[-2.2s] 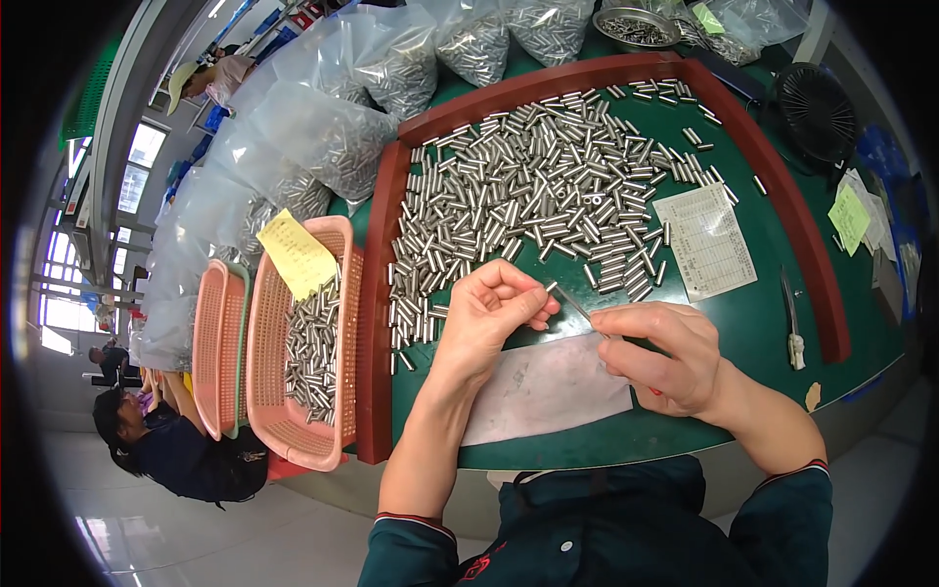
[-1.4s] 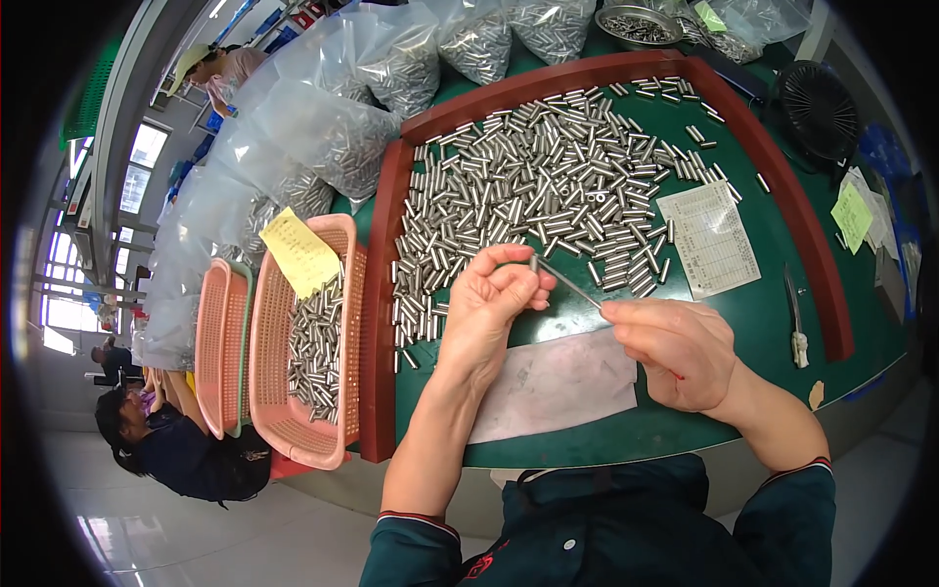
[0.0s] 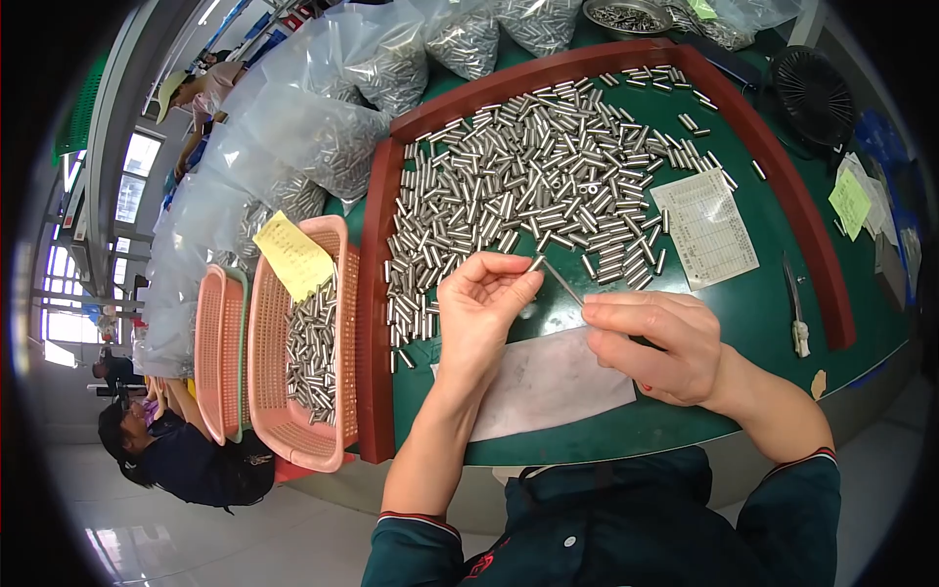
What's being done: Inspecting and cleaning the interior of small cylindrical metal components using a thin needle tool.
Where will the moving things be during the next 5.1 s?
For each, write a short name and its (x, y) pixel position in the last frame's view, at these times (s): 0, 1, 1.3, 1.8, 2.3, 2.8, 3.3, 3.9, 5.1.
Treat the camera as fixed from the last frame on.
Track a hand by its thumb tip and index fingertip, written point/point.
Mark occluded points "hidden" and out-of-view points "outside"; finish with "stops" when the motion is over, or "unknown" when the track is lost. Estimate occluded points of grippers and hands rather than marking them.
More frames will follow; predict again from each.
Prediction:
red-handled needle file: (581, 302) (598, 310) (583, 290) (593, 305) (556, 335) (596, 289) (592, 291) (595, 299) (624, 284)
small metal cylinder: (536, 264) (539, 269) (533, 260) (541, 265) (490, 246) (530, 263) stops
left hand: (536, 276)/(526, 264) (533, 276)/(528, 271) (531, 273)/(523, 261) (534, 277)/(529, 263) (486, 253)/(483, 246) (524, 272)/(521, 254) (534, 280)/(532, 266) (529, 275)/(526, 264) (525, 272)/(524, 261)
right hand: (598, 352)/(598, 337) (594, 356)/(617, 334) (606, 330)/(600, 310) (607, 348)/(611, 329) (593, 385)/(582, 367) (621, 325)/(631, 314) (615, 326)/(623, 316) (615, 344)/(617, 323) (638, 297)/(655, 284)

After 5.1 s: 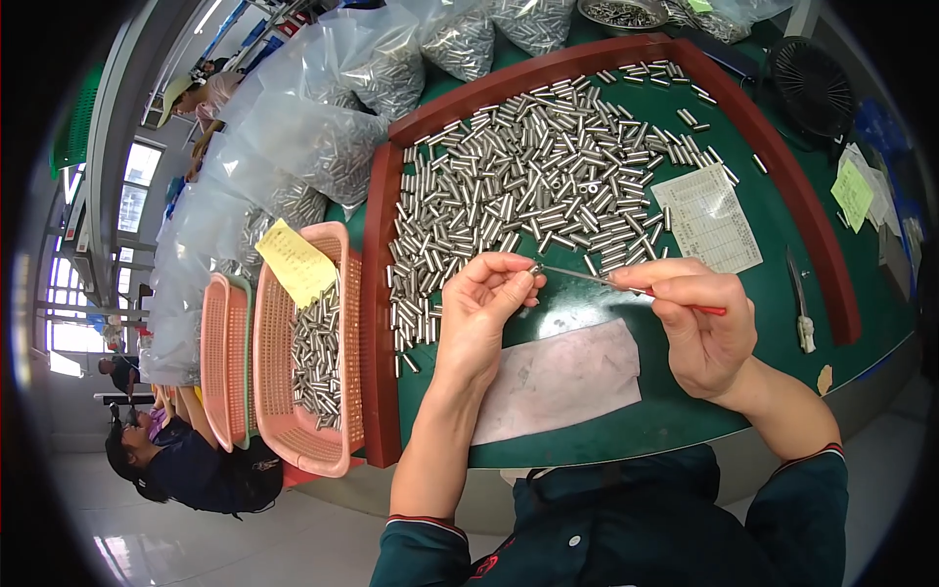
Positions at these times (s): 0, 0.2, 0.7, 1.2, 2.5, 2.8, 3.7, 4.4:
red-handled needle file: (624, 286) (645, 278) (624, 284) (605, 293) (594, 317) (613, 370) (612, 354) (620, 341)
small metal cylinder: (534, 270) (530, 272) (534, 271) (537, 271) (503, 253) (487, 263) (489, 434) (454, 487)
left hand: (525, 275)/(524, 264) (523, 278)/(522, 266) (527, 278)/(524, 265) (526, 275)/(527, 268) (504, 263)/(508, 257) (480, 273)/(480, 255) (500, 434)/(480, 431) (436, 494)/(448, 487)
right hand: (638, 299)/(654, 286) (653, 288)/(668, 280) (640, 290)/(653, 281) (624, 317)/(644, 309) (611, 353)/(621, 343) (598, 370)/(611, 366) (594, 348)/(607, 339) (639, 330)/(631, 310)

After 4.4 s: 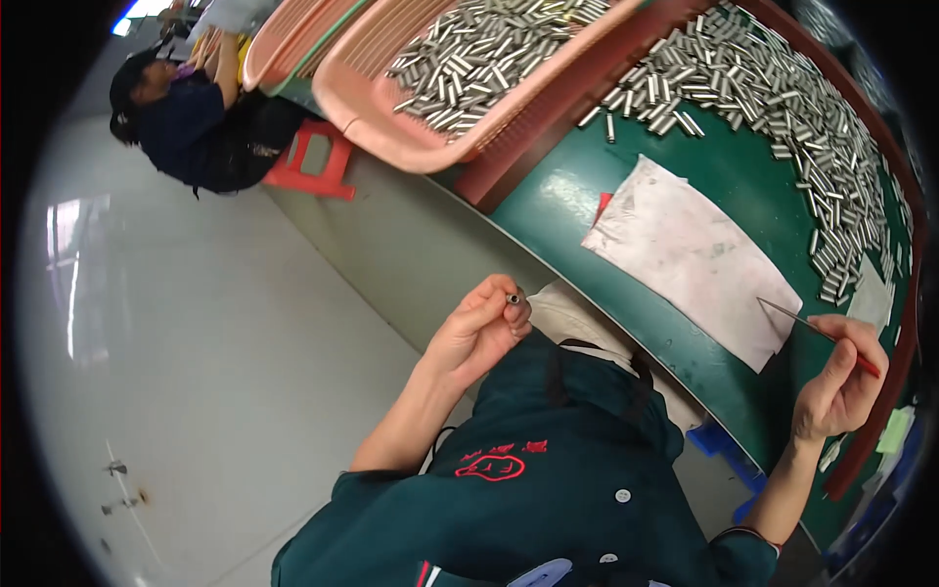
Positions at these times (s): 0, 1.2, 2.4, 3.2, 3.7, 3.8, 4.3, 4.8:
red-handled needle file: (819, 332) (825, 325) (813, 340) (812, 337) hidden hidden hidden (805, 571)
small metal cylinder: (515, 299) (517, 312) (839, 265) hidden hidden hidden hidden hidden
left hand: (489, 291)/(505, 293) (505, 307)/(516, 311) (829, 257)/(823, 272) (819, 162)/(811, 164) (802, 128)/(797, 135) (811, 127)/(805, 135) (843, 140)/(839, 145) (835, 144)/(828, 145)
right hand: (842, 343)/(846, 324) (854, 336)/(853, 316) (823, 333)/(828, 334) (832, 347)/(833, 342) unknown

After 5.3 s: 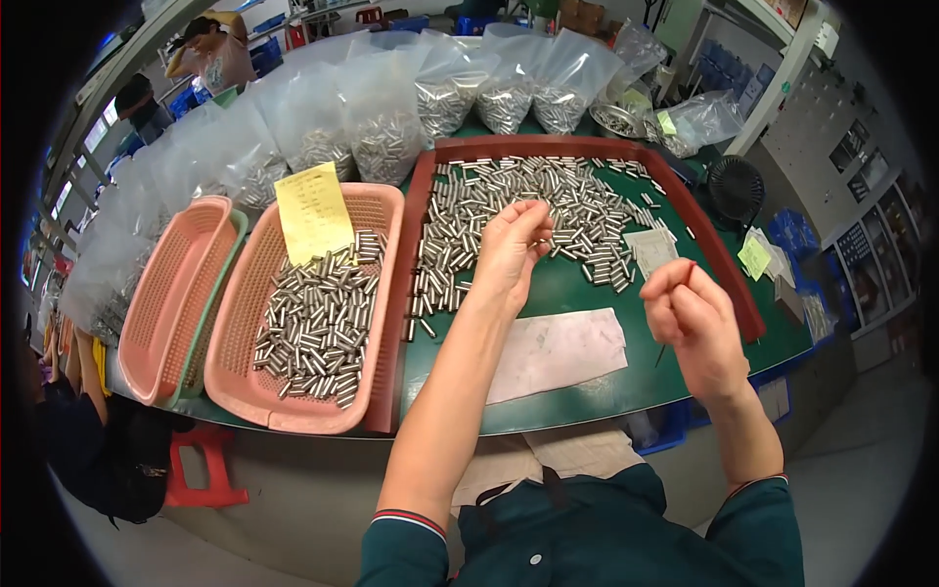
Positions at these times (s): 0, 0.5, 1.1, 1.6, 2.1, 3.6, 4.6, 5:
red-handled needle file: (662, 352) (635, 293) (643, 314) stops
left hand: (538, 205)/(538, 207) (518, 222)/(533, 233) (515, 238)/(533, 246) (515, 239)/(535, 247) (518, 233)/(533, 243) (513, 238)/(516, 247) (475, 225)/(471, 205) (466, 244)/(467, 239)
right hand: (669, 294)/(642, 301) (644, 276)/(635, 291) (651, 321)/(640, 324) (651, 320)/(639, 321) (654, 319)/(642, 321) (644, 320)/(637, 321) stops

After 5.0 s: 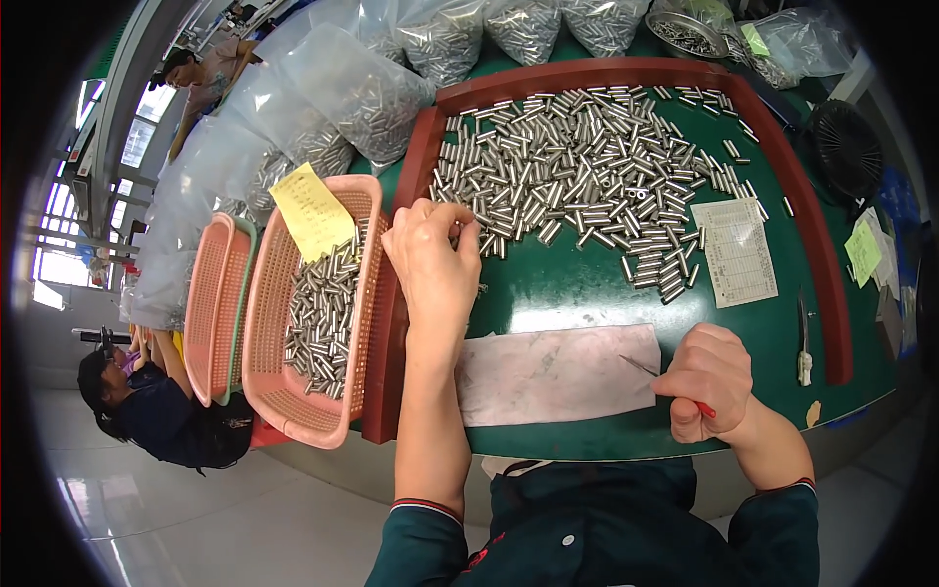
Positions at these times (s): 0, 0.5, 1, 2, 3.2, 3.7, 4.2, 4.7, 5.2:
red-handled needle file: (663, 380) (661, 376) (663, 310) (639, 304) (643, 329) (653, 305) (644, 306) (663, 299) (659, 299)
small metal cylinder: hidden (487, 249) (570, 252) (583, 267) (570, 242) (576, 254) (580, 250) (568, 236) (579, 246)
left hand: (466, 230)/(465, 226) (481, 255)/(473, 243) (567, 261)/(564, 256) (580, 277)/(572, 272) (561, 246)/(559, 244) (564, 249)/(578, 254) (575, 258)/(579, 252) (556, 239)/(567, 235) (565, 250)/(572, 242)
right hand: (654, 403)/(659, 386) (652, 396)/(656, 383) (661, 378)/(665, 320) (630, 344)/(637, 315) (633, 381)/(644, 348) (656, 346)/(654, 318) (633, 357)/(650, 321) (667, 345)/(669, 315) (664, 339)/(664, 312)

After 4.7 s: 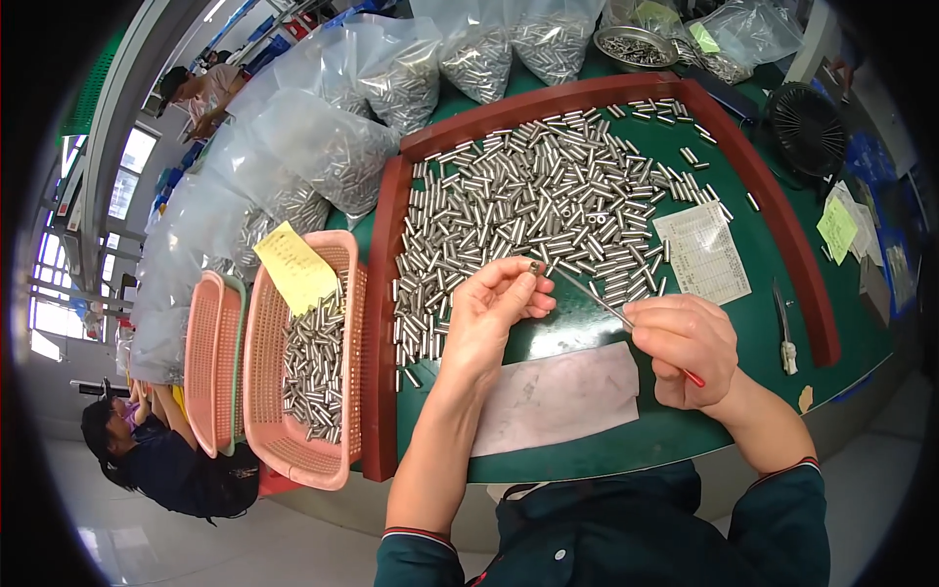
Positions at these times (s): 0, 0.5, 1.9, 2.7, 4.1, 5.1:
left hand: (524, 273)/(535, 268) (534, 282)/(541, 273) (539, 287)/(545, 279) (533, 283)/(540, 277) (538, 287)/(537, 283) (517, 271)/(527, 271)
right hand: (632, 363)/(632, 335) (629, 357)/(627, 332) (634, 326)/(640, 318) (625, 342)/(637, 321) (620, 344)/(637, 322) (637, 345)/(648, 322)

